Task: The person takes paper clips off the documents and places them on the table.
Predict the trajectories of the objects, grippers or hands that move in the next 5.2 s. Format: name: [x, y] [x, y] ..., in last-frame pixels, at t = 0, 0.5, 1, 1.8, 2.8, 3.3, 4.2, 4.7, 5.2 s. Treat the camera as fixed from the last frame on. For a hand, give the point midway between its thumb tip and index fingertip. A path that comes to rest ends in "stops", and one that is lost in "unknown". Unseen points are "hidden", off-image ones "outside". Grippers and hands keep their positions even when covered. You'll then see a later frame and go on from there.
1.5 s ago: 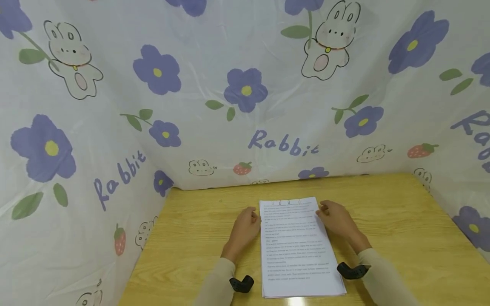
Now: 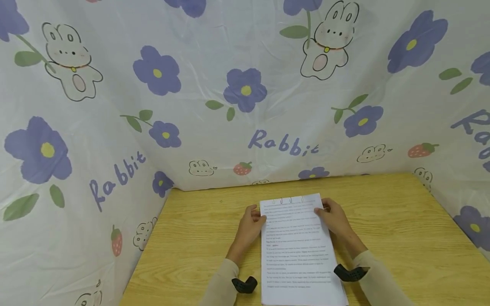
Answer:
yellow paper clip: [301, 199] [300, 195] [301, 196] [302, 197] [307, 198] [307, 196] [310, 190] [313, 188] [321, 185]
left hand: [255, 208] [260, 207] [264, 207] [264, 207] [267, 206] [268, 208] stops
right hand: [308, 205] [306, 200] [309, 197] [304, 192] [298, 197] [298, 196] [302, 190] [304, 183] [314, 180]

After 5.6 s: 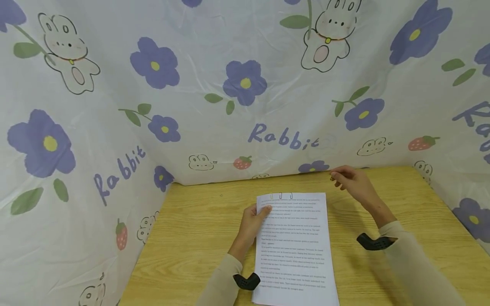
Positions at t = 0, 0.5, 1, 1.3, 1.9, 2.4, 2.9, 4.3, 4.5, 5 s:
right hand: [323, 172] [335, 172] [349, 173] [357, 179] [361, 194] [360, 196] [360, 196] [300, 182] [294, 184] [286, 192]

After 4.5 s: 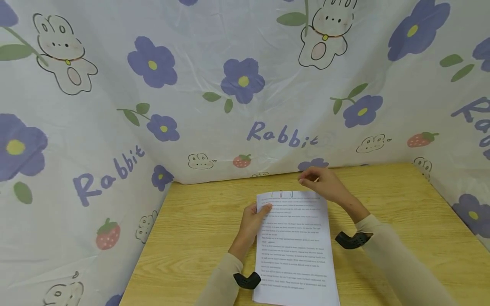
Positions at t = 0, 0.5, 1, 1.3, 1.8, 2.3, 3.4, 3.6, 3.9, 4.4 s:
green paper clip: [292, 194] [292, 191] [291, 192] [290, 192] [291, 191] [291, 192] [291, 193] [290, 193] [290, 191] [294, 181]
right hand: [292, 180] [285, 189] [282, 191] [281, 191] [282, 189] [282, 190] [281, 193] [280, 192] [280, 190] [287, 179]

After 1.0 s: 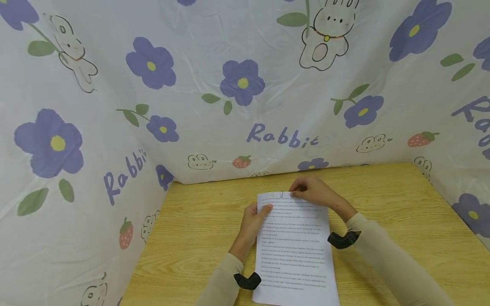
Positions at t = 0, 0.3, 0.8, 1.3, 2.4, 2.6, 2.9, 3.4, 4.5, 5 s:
green paper clip: [292, 194] [291, 194] [292, 193] [291, 194] [292, 195] [291, 195] [290, 193] [295, 182] [314, 173] [336, 172]
right hand: [283, 192] [282, 192] [283, 191] [282, 192] [281, 195] [281, 194] [280, 191] [288, 180] [307, 172] [328, 170]

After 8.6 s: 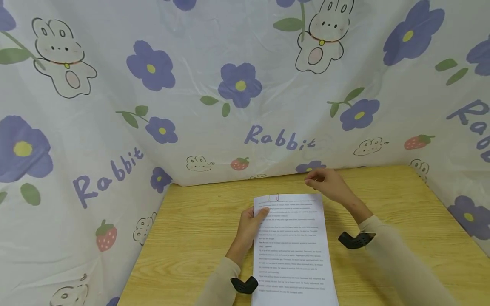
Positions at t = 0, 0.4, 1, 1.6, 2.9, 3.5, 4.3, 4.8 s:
red paper clip: [277, 198] [280, 198] [281, 198] [283, 198] [289, 189] [298, 184] [323, 179] [339, 180]
right hand: [298, 181] [280, 189] [273, 196] [274, 197] [281, 186] [290, 181] [314, 175] [330, 175]

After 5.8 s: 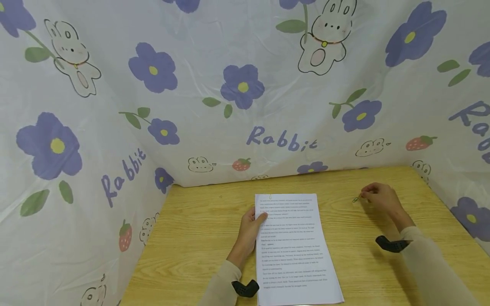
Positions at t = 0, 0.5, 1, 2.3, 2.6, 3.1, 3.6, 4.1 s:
right hand: [352, 191] [353, 196] [354, 196] [329, 184] [313, 181] [292, 181] [274, 186] [263, 190]

